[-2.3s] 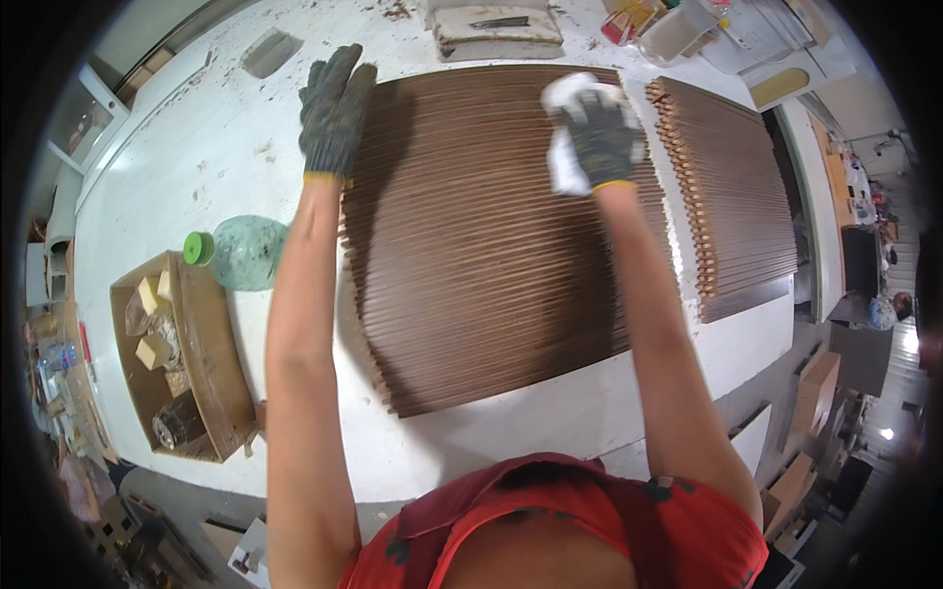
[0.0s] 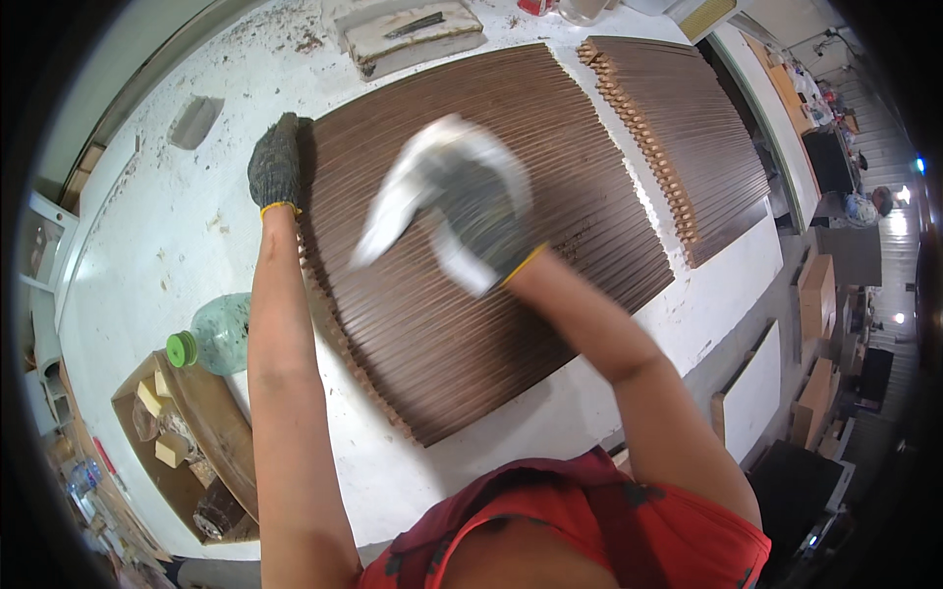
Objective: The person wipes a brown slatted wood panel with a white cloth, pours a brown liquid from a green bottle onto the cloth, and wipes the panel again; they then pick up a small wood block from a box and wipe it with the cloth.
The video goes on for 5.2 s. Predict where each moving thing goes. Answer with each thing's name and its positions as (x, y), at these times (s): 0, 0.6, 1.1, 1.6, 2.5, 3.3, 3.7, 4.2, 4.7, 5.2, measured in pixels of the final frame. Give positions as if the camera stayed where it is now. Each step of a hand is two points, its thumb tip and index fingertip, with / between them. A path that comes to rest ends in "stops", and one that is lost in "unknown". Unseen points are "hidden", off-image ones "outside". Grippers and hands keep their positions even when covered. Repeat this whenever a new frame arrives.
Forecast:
white cloth: (446, 194) (575, 147) (529, 170) (525, 175) (347, 268) (414, 229) (410, 221) (342, 274) (481, 184) (583, 158)
left hand: (291, 132)/(295, 122) (309, 165)/(277, 149) (305, 177)/(274, 163) (306, 234)/(287, 213) (301, 258)/(287, 236) (312, 252)/(296, 229) (310, 251)/(295, 231) (314, 253)/(302, 235) (312, 252)/(294, 232) (309, 251)/(291, 232)
right hand: (444, 183)/(438, 162) (545, 152)/(540, 133) (520, 168)/(510, 141) (497, 180)/(494, 162) (343, 265)/(328, 239) (401, 239)/(384, 226) (421, 211)/(405, 194) (324, 272)/(302, 251) (471, 192)/(463, 168) (566, 167)/(555, 139)

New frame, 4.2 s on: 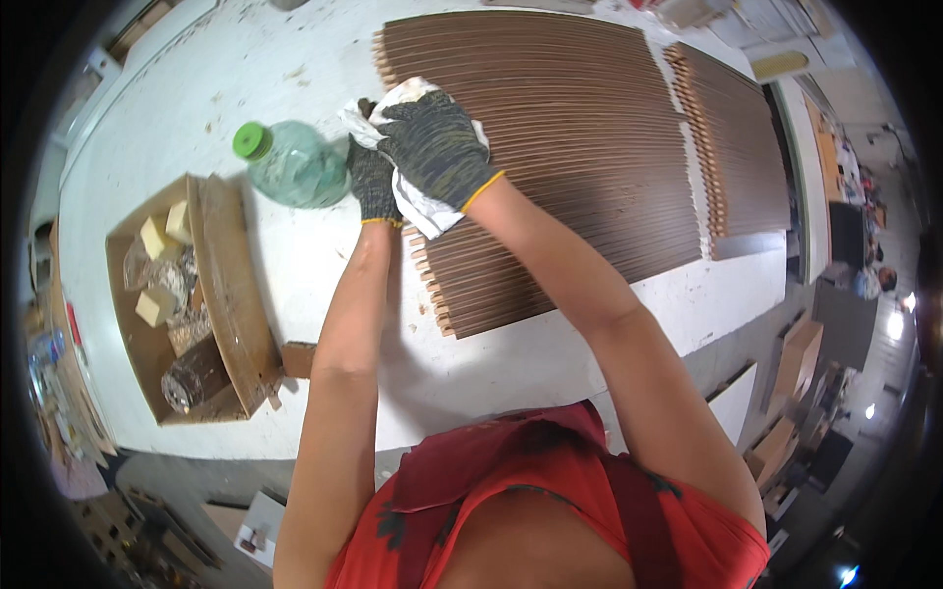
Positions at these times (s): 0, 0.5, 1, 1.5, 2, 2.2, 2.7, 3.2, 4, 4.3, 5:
white cloth: (417, 150) (560, 119) (649, 130) (660, 143) (665, 146) (570, 162) (582, 171) (651, 179) (519, 297) (677, 231) (639, 230)
left hand: (384, 130)/(376, 112) (385, 127)/(370, 107) (384, 125)/(367, 105) (377, 128)/(361, 107) (416, 229)/(373, 186) (475, 336)/(403, 235) (478, 320)/(413, 225) (467, 337)/(407, 245) (456, 314)/(418, 243) (470, 320)/(423, 243) (469, 313)/(422, 242)
right hand: (399, 143)/(384, 118) (549, 122)/(548, 100) (633, 132)/(629, 106) (619, 146)/(629, 122) (641, 148)/(644, 128) (563, 166)/(561, 142) (569, 177)/(569, 148) (631, 177)/(637, 155) (576, 279)/(563, 255) (668, 229)/(674, 214) (620, 224)/(622, 211)

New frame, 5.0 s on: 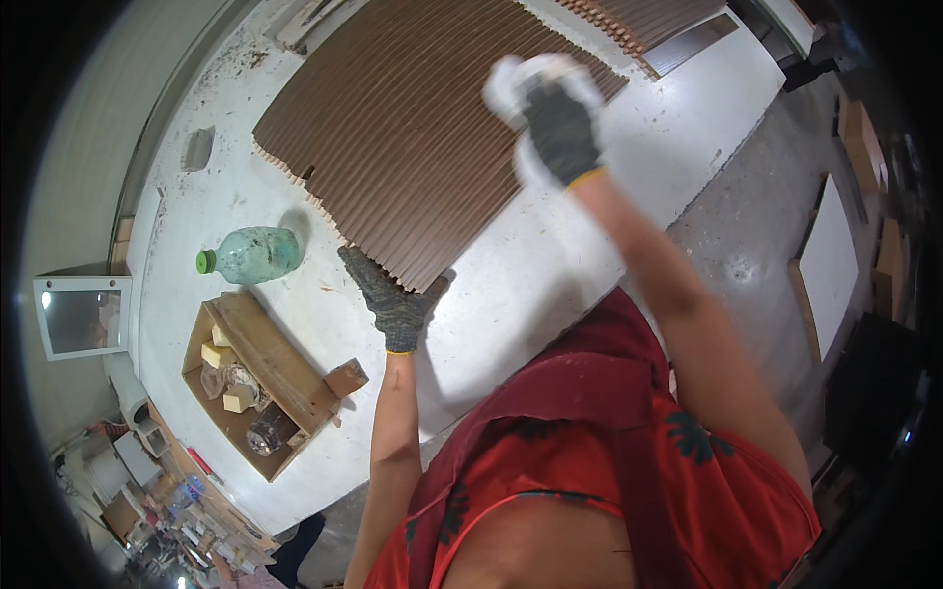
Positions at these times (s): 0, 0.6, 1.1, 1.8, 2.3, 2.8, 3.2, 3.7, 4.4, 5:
white cloth: (541, 106) (572, 86) (525, 68) (505, 25) (433, 133) (445, 97) hidden hidden hidden (483, 42)
green plastic bottle: (253, 255) (253, 255) (253, 255) (253, 255) (253, 266) (377, 214) (465, 174) (469, 179) (464, 178) (289, 259)
left hand: (450, 273)/(363, 244) (449, 275)/(362, 244) (444, 279)/(357, 250) (334, 306)/(313, 301) (283, 252)/(246, 273) (387, 249)/(359, 230) (454, 194)/(471, 179) (443, 200)/(475, 186) (447, 199)/(468, 176) (314, 268)/(283, 264)
right hand: (517, 115)/(514, 103) (542, 105)/(539, 87) (501, 64)/(487, 61) (504, 27)/(488, 14) (448, 150)/(421, 130) (450, 84)/(417, 88) unknown

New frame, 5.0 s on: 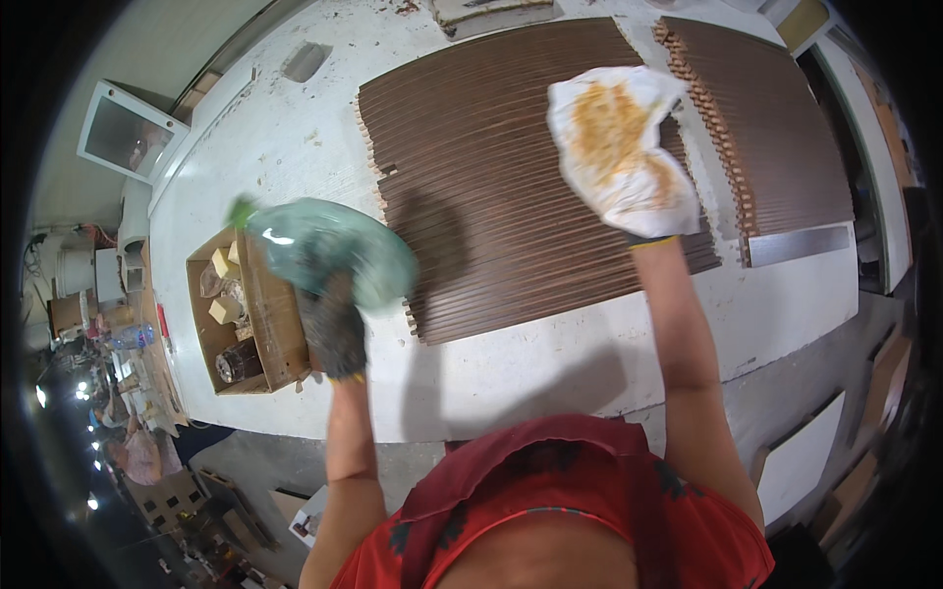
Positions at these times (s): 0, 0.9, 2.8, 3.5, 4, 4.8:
white cloth: (622, 147) (593, 67) (476, 81) (410, 171) (517, 135) (460, 162)
green plastic bottle: (330, 250) (292, 199) stops
left hand: (348, 275)/(322, 247) (341, 241)/(338, 215) (332, 83)/(374, 69) (351, 90)/(358, 78) (345, 146)/(362, 128) (349, 190)/(363, 169)
right hand: (643, 124)/(610, 93) (574, 65)/(571, 48) (491, 60)/(481, 49) (419, 165)/(411, 153) (525, 120)/(512, 111) (482, 132)/(467, 120)

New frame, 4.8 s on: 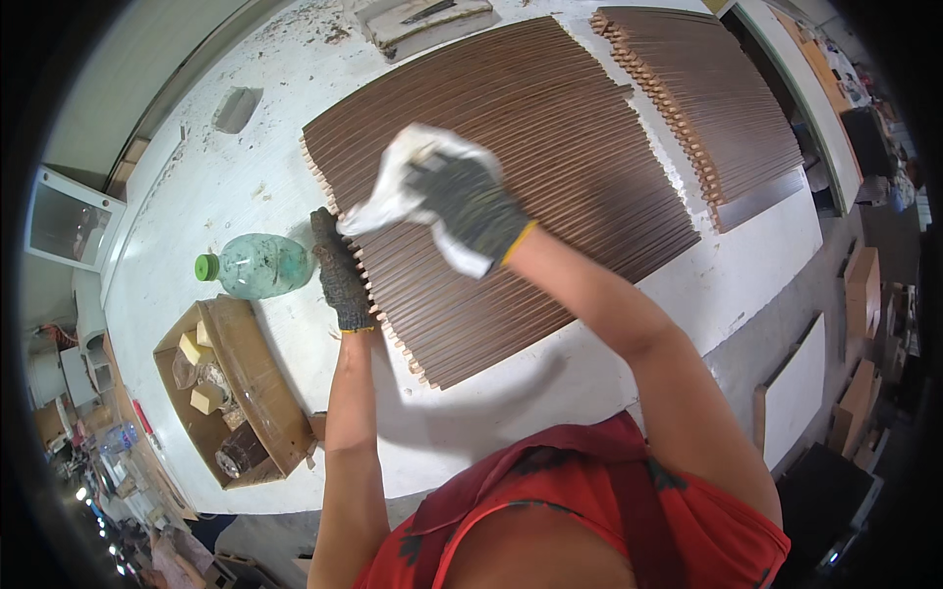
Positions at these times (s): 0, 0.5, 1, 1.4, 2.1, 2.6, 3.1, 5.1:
white cloth: (427, 191) (630, 96) (485, 153) (511, 136) (453, 172) (577, 102) (604, 115) (604, 156)
left hand: (313, 242)/(321, 216) (317, 239)/(327, 210) (338, 235)/(340, 213) (342, 241)/(348, 226) (338, 239)/(345, 224) (340, 238)/(344, 222) (357, 343)/(346, 298) (466, 359)/(387, 314)
right hand: (446, 155)/(428, 145) (641, 88)/(635, 83) (490, 149)/(475, 135) (522, 138)/(508, 120) (445, 173)/(436, 156) (568, 104)/(559, 91) (587, 118)/(591, 102) (594, 156)/(596, 137)

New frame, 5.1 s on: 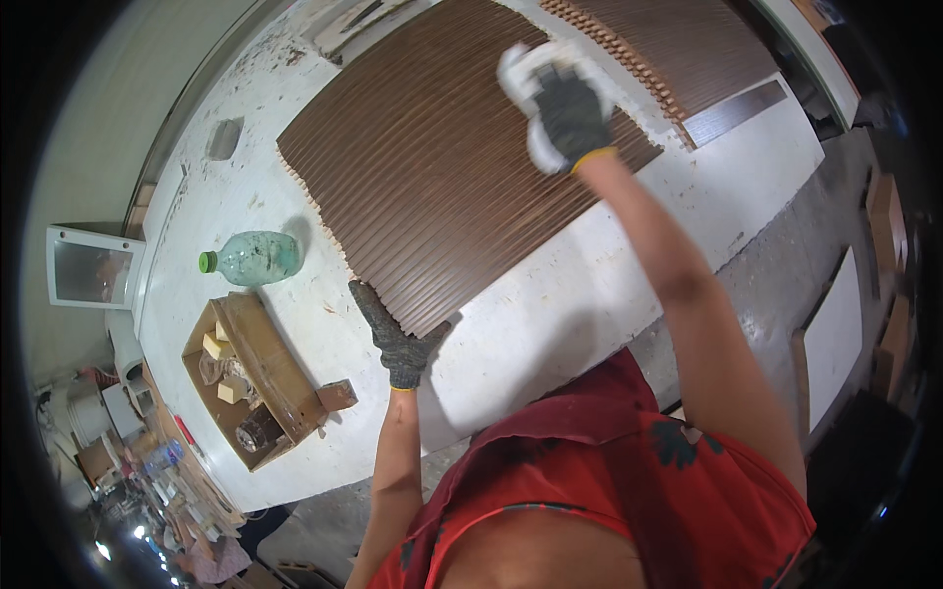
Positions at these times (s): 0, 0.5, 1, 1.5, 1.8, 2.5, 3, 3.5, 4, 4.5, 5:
white cloth: (548, 97) (617, 125) (547, 177) (427, 298) (652, 135) (659, 149) (443, 109) (358, 201) (422, 147) (498, 60) (465, 22)
left hand: (454, 315)/(369, 279) (454, 317)/(367, 282) (451, 318)/(362, 286) (436, 303)/(375, 275) (455, 314)/(365, 279) (457, 317)/(362, 277) stops
right hand: (539, 99)/(536, 81) (606, 135)/(607, 113) (544, 190)/(535, 169) (444, 312)/(420, 288) (661, 129)/(658, 116) (665, 127)/(669, 112) (453, 103)/(442, 94) (363, 177)/(349, 170) (437, 155)/(412, 145) (495, 74)/(484, 60) (450, 36)/(440, 27)

